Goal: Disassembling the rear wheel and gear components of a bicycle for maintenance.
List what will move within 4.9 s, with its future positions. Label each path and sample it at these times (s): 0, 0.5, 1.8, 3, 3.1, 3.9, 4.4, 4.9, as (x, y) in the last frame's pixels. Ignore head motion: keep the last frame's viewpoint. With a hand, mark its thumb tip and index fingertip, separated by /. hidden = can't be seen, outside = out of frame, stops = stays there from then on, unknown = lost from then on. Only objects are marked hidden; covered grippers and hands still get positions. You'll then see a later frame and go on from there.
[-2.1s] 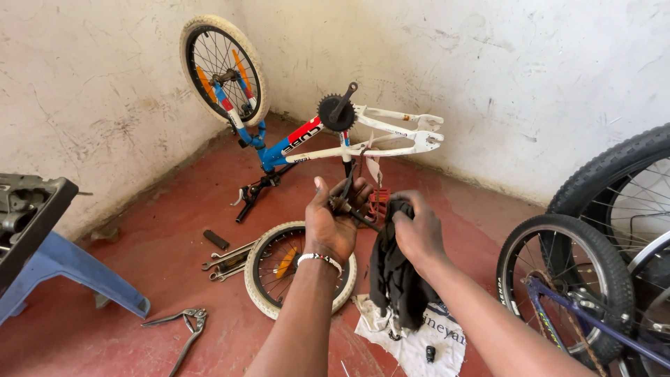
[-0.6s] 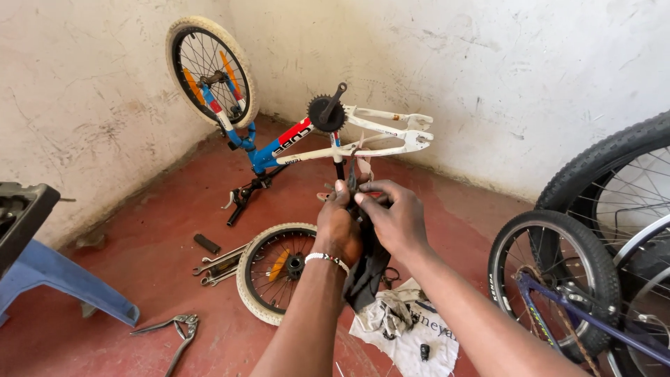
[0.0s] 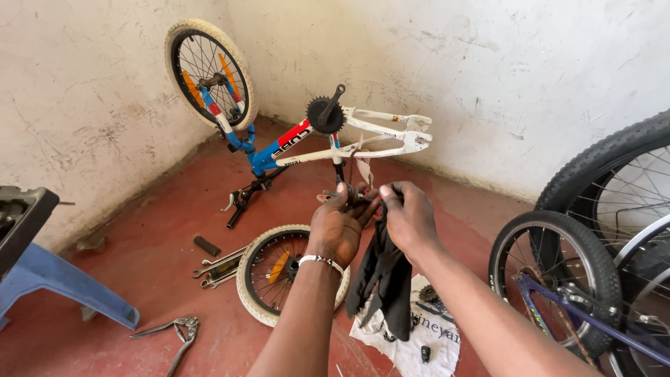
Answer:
black cleaning rag: (384, 274) (395, 277) (388, 267) (370, 268) (375, 267) (373, 275) stops
rear hub axle with brake arm: (356, 200) (357, 203) (339, 198) (354, 195) (358, 196) (362, 198) (356, 200) (363, 202)
left hand: (343, 186)/(354, 189) (329, 189)/(345, 186) (304, 191)/(322, 195) (329, 198)/(349, 204) (337, 198)/(356, 202) (330, 188)/(359, 186) (335, 188)/(355, 198) (353, 187)/(362, 192)
right hand: (387, 188)/(387, 187) (402, 189)/(408, 190) (405, 183)/(397, 189) (357, 206)/(368, 192) (351, 205)/(364, 193) (361, 208)/(370, 201) (367, 209)/(373, 201) (385, 201)/(386, 214)

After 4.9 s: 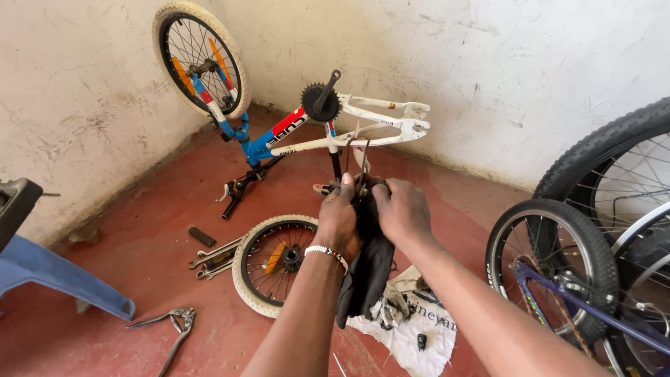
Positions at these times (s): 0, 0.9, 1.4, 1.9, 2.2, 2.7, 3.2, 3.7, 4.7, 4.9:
black cleaning rag: (367, 260) (373, 247) (365, 273) (361, 233) (363, 249) (363, 262) (365, 250) (362, 254) (360, 263) (369, 245)
rear hub axle with brake arm: (357, 188) (342, 190) (346, 191) (340, 191) (345, 194) (347, 196) (347, 194) (352, 194) (348, 193) (356, 189)
left hand: (346, 173)/(356, 178) (319, 177)/(335, 185) (333, 175)/(348, 187) (318, 178)/(334, 193) (328, 182)/(340, 194) (332, 182)/(342, 199) (330, 183)/(335, 192) (337, 179)/(346, 187) (332, 179)/(341, 193) (342, 175)/(352, 181)
right hand: (379, 187)/(381, 200) (356, 207)/(354, 187) (351, 204)/(355, 212) (365, 188)/(366, 181) (351, 204)/(354, 196) (364, 200)/(352, 193) (349, 205)/(352, 188) (357, 202)/(362, 201) (355, 197)/(358, 194) (375, 189)/(374, 186)

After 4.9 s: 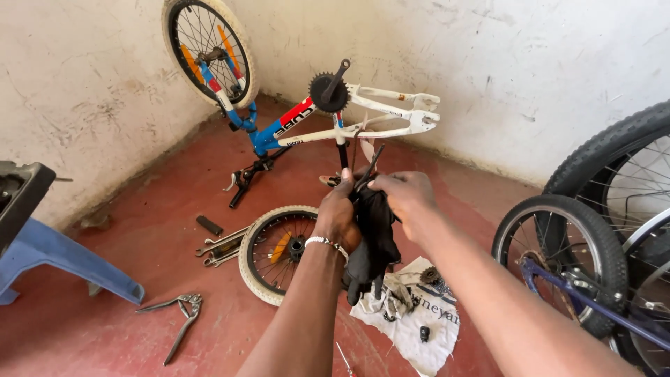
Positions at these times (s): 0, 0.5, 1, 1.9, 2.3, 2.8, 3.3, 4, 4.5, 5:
black cleaning rag: (373, 239) (378, 257) (369, 245) (378, 239) (367, 238) (371, 239) (369, 234) (370, 244) (369, 233) (363, 220)
rear hub axle with brake arm: (360, 182) (354, 185) (355, 189) (364, 188) (354, 176) (362, 176) (355, 179) (365, 186) (363, 177) (321, 186)
left hand: (347, 167)/(357, 175) (343, 157)/(358, 180) (360, 175)/(363, 181) (363, 179)/(362, 179) (355, 178)/(355, 172) (363, 176)/(361, 166) (352, 170)/(361, 170) (351, 165)/(367, 172) (352, 171)/(360, 171) (297, 186)/(306, 176)
right hand: (380, 182)/(379, 180) (370, 202)/(374, 198) (378, 190)/(380, 193) (382, 187)/(389, 187) (366, 187)/(374, 187) (381, 179)/(391, 186) (370, 183)/(377, 182) (377, 188)/(385, 189) (377, 186)/(381, 189) (387, 153)/(395, 150)

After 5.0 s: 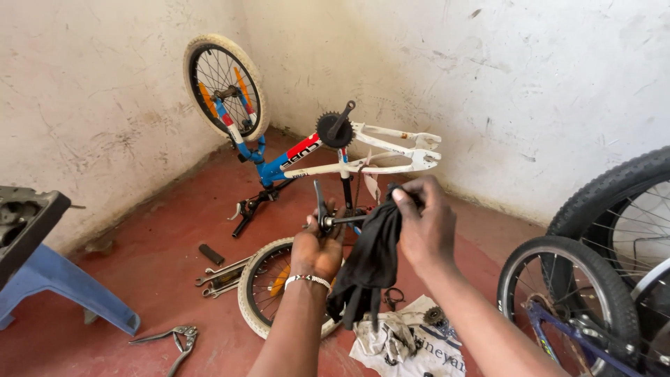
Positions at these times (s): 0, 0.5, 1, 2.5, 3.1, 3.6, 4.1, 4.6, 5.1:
black cleaning rag: (372, 257) (394, 247) (384, 254) (379, 268) (367, 281) (382, 288) (381, 287) (381, 275) (388, 247)
rear hub axle with brake arm: (331, 220) (335, 224) (353, 237) (366, 213) (350, 213) (359, 216) (361, 218) (386, 212) (377, 205)
left hand: (307, 218)/(316, 209) (321, 219)/(328, 209) (348, 220)/(350, 224) (370, 223)/(375, 214) (362, 197)/(369, 215) (388, 217)/(386, 225) (375, 204)/(381, 231) (394, 224)/(389, 210) (383, 213)/(373, 205)
right hand: (396, 193)/(404, 190) (423, 178)/(427, 181) (385, 200)/(394, 196) (384, 215)/(396, 214) (370, 224)/(383, 229) (399, 215)/(401, 237) (385, 230)/(385, 235) (413, 210)/(411, 238) (396, 205)/(405, 210)

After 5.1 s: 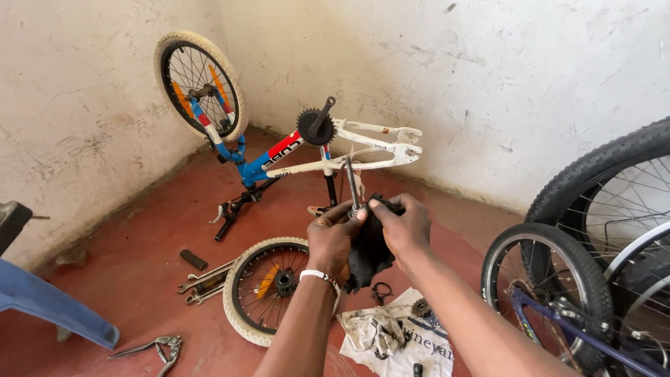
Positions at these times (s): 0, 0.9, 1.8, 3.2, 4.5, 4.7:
black cleaning rag: (368, 246) (370, 233) (383, 244) (358, 272) (363, 274) (356, 270)
rear hub axle with brake arm: (356, 204) (336, 202) (342, 218) (351, 225) (343, 225) (345, 221)
left hand: (362, 212)/(353, 204) (346, 209)/(334, 196) (349, 224)/(337, 215) (339, 214)/(341, 215) (328, 211)/(324, 218) (334, 205)/(330, 210)
right hand: (375, 204)/(384, 209) (362, 189)/(367, 181) (380, 189)/(378, 179) (369, 216)/(379, 214) (362, 242)/(367, 235) (361, 224)/(375, 238)

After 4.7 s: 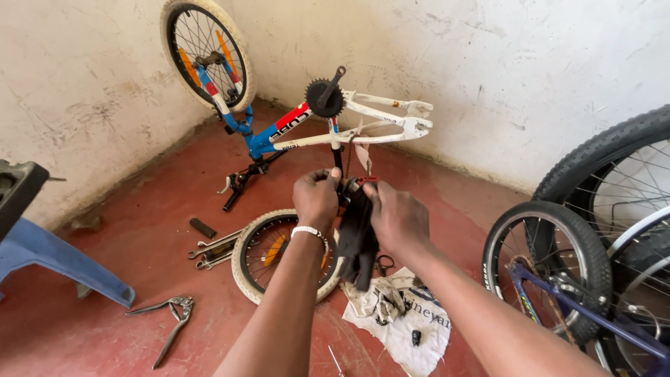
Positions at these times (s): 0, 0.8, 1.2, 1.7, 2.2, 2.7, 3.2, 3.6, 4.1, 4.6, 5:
black cleaning rag: (358, 237) (374, 209) (368, 239) (369, 196) (389, 204) (398, 196) (393, 238) (384, 252) (386, 229) (380, 237) (369, 252)
rear hub axle with brake arm: (349, 188) (334, 191) (323, 190) (340, 188) (355, 191) (357, 187) (353, 175) (357, 172) (357, 175) stops
left hand: (338, 172)/(334, 178) (320, 180)/(313, 188) (282, 195)/(292, 200) (336, 168)/(339, 187) (352, 178)/(352, 199) (339, 178)/(363, 183) (321, 159)/(344, 173) (320, 162)/(343, 177) (319, 163)/(353, 174) (330, 173)/(353, 174) (335, 170)/(345, 172)
right hand: (364, 191)/(377, 206) (402, 166)/(410, 200) (440, 150)/(436, 187) (375, 171)/(378, 165) (369, 178)/(395, 204) (390, 170)/(400, 188) (384, 191)/(404, 200) (389, 217)/(397, 212) (382, 195)/(387, 182) (380, 209)/(375, 187) (380, 197)/(379, 194)

